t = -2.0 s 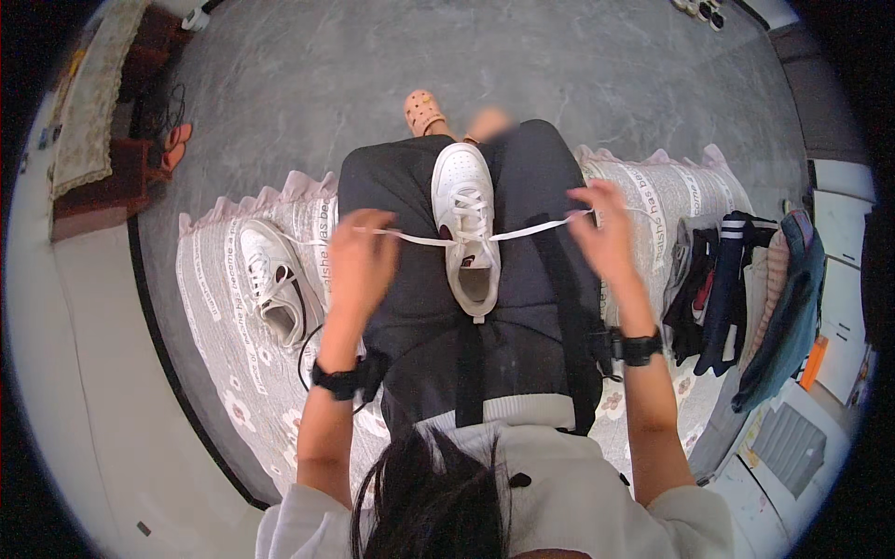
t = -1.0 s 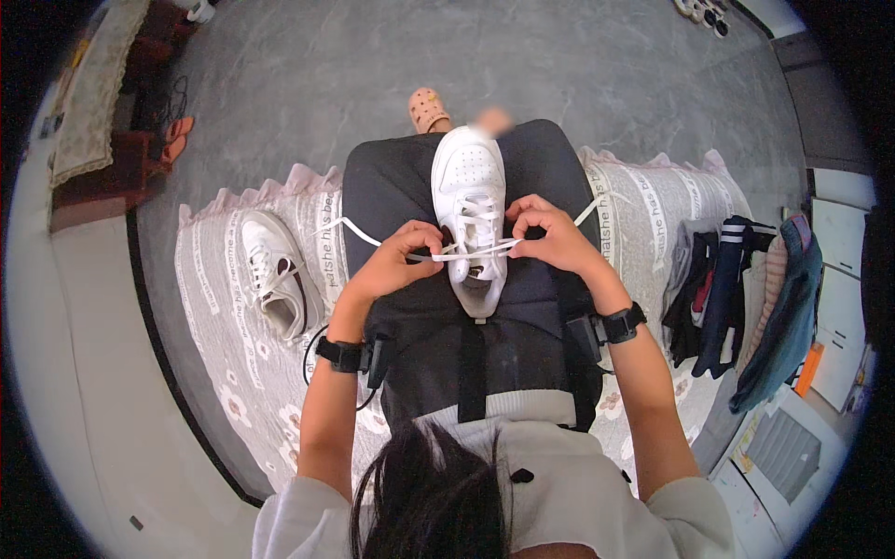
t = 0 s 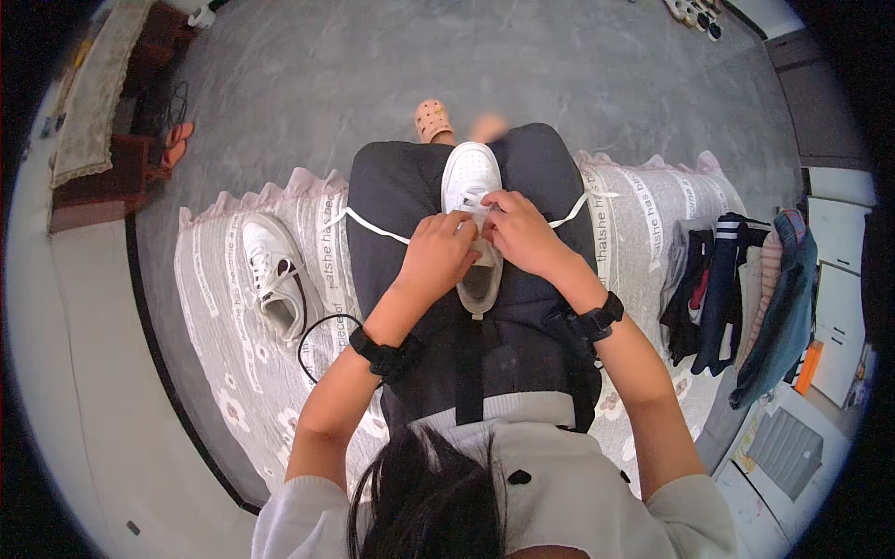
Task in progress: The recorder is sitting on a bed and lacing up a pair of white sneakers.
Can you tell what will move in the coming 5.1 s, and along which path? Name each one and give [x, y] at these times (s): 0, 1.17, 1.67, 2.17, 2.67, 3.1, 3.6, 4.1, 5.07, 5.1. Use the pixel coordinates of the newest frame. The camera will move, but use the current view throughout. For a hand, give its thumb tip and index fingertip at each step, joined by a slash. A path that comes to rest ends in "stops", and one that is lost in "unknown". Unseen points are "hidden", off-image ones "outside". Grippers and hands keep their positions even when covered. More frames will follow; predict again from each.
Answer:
white shoelace: [475, 221] [472, 235] [473, 236] [464, 238] [472, 237] [468, 229] [471, 235] [469, 233] stops
left hand: [477, 250]/[470, 237] [437, 246]/[431, 231] [436, 248]/[433, 239] [378, 255]/[375, 247] [358, 261]/[356, 253] [455, 245]/[451, 227] [429, 257]/[425, 249] [434, 282]/[426, 274] [470, 263]/[458, 268] [467, 264]/[455, 270]
right hand: [490, 233]/[493, 229] [539, 229]/[541, 222] [532, 218]/[535, 214] [491, 243]/[496, 235] [582, 220]/[585, 216] [485, 237]/[485, 224] [526, 212]/[527, 202] [497, 232]/[500, 225] [490, 235]/[494, 228] [488, 236]/[493, 229]

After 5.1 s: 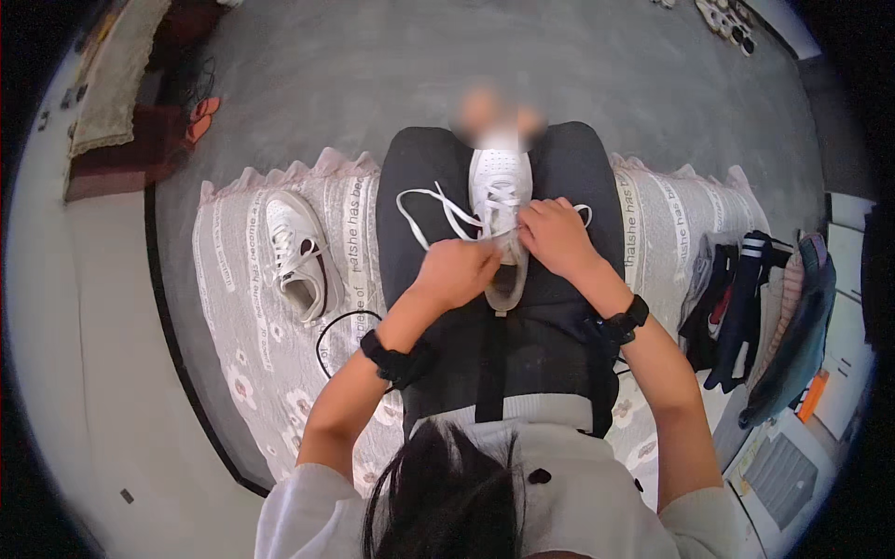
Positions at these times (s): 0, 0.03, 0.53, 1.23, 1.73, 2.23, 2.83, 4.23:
white shoelace: [496, 228] [495, 228] [496, 233] [503, 237] [511, 226] [518, 215] [504, 227] [512, 237]
left hand: [499, 256]/[486, 261] [497, 257]/[483, 262] [441, 263]/[423, 275] [315, 250]/[312, 267] [344, 213]/[331, 203] [499, 245]/[487, 218] [491, 263]/[484, 230] [492, 263]/[492, 232]
right hand: [521, 230]/[526, 223] [519, 231]/[524, 225] [528, 227]/[531, 224] [571, 240]/[580, 238] [550, 252]/[556, 247] [546, 228]/[550, 225] [523, 239]/[524, 225] [605, 299]/[607, 290]

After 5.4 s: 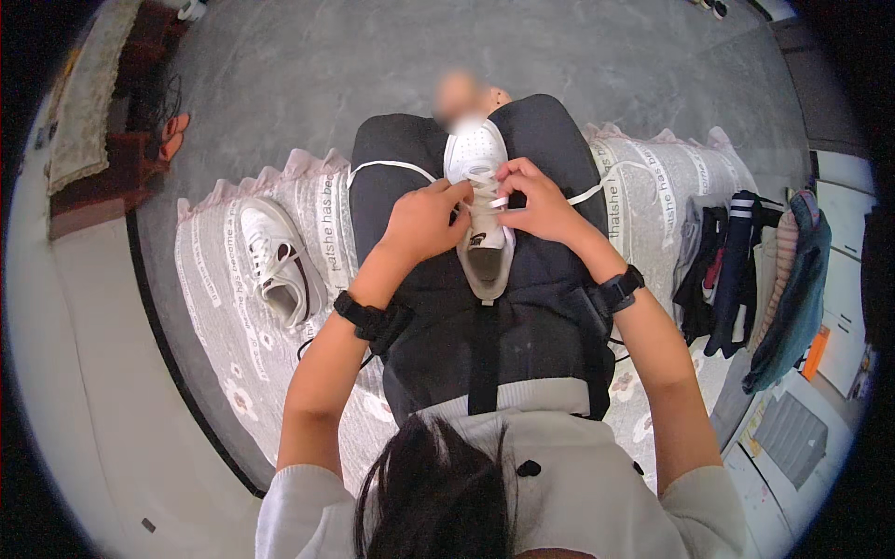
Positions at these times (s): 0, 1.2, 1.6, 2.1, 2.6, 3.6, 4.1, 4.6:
left hand: [463, 214]/[462, 201] [443, 212]/[439, 206] [465, 220]/[456, 207] [428, 209]/[420, 197] [408, 189]/[399, 180] [369, 201]/[368, 194] [462, 214]/[459, 196] [353, 207]/[342, 205]
right hand: [502, 218]/[503, 199] [533, 202]/[538, 198] [490, 213]/[497, 201] [563, 196]/[570, 184] [517, 209]/[527, 206] [625, 194]/[634, 192] [501, 210]/[502, 193] [612, 177]/[610, 173]

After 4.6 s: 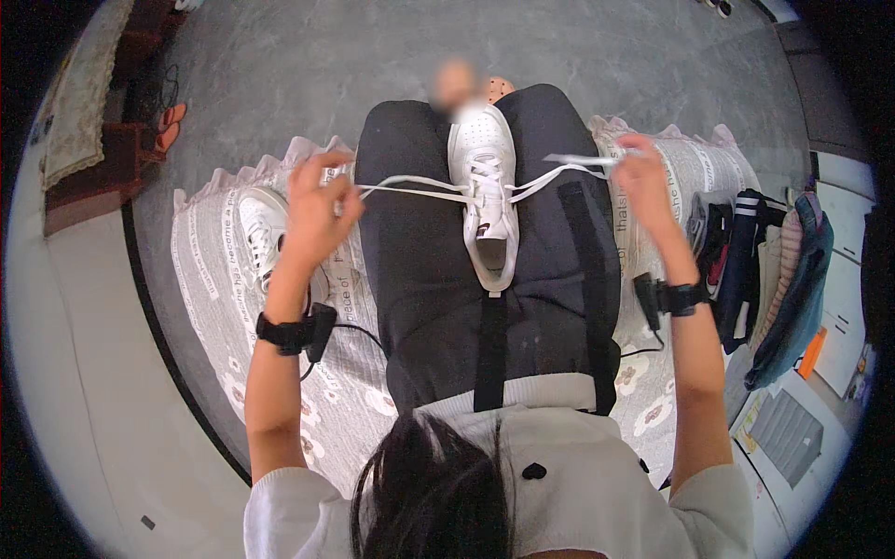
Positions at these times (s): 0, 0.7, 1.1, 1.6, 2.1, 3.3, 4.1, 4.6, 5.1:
white shoelace: [487, 186] [488, 185] [484, 177] [487, 179] [487, 179] [478, 191] [481, 172] stops
left hand: [356, 196]/[345, 194] [426, 182]/[418, 155] [341, 186]/[341, 178] [486, 251]/[485, 213] [485, 253]/[496, 246] [455, 200]/[456, 211] [471, 180]/[462, 189] [459, 179]/[463, 192] [457, 164]/[459, 149]
right hand: [620, 170]/[617, 166] [575, 186]/[584, 175] [506, 214]/[518, 204] [504, 238]/[507, 222] [504, 255]/[511, 233] [509, 254]/[514, 240] [511, 202]/[506, 178] [504, 198]/[502, 173] [507, 179]/[499, 158]

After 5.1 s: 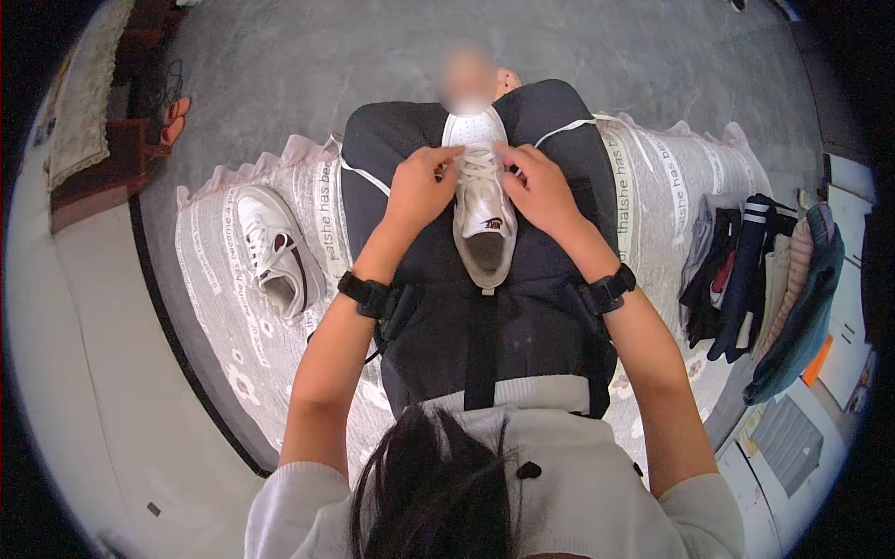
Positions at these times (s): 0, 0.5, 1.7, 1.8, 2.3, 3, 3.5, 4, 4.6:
left hand: [454, 162]/[456, 146] [459, 188]/[470, 166] [472, 188]/[467, 178] [470, 185]/[465, 177] [475, 175]/[474, 160] [476, 181]/[477, 171] [344, 186]/[339, 183] [364, 206]/[357, 203] [412, 183]/[408, 179]
right hand: [505, 177]/[498, 155] [509, 188]/[501, 162] [510, 188]/[519, 174] [512, 185]/[521, 175] [504, 177]/[506, 165] [498, 173]/[502, 163] [502, 174]/[507, 164] [578, 169]/[586, 156] [548, 169]/[558, 167]

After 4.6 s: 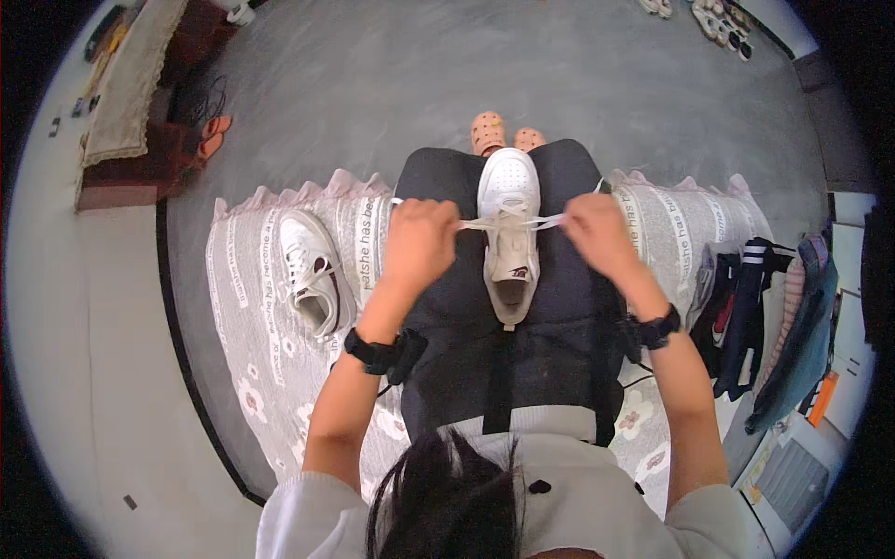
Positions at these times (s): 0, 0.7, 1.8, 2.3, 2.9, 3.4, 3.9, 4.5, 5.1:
left hand: [450, 225]/[448, 221] [504, 225]/[498, 199] [512, 220]/[507, 204] [499, 228]/[493, 215] [495, 230]/[486, 223] [490, 222]/[486, 220] [513, 219]/[507, 203] [433, 231]/[431, 226] [504, 226]/[500, 216]
right hand: [568, 220]/[577, 219] [528, 231]/[530, 212] [602, 237]/[602, 215] [513, 236]/[518, 216] [532, 224]/[534, 220] [548, 215]/[554, 212] [523, 222]/[521, 207] [601, 215]/[604, 210] [530, 222]/[536, 215]

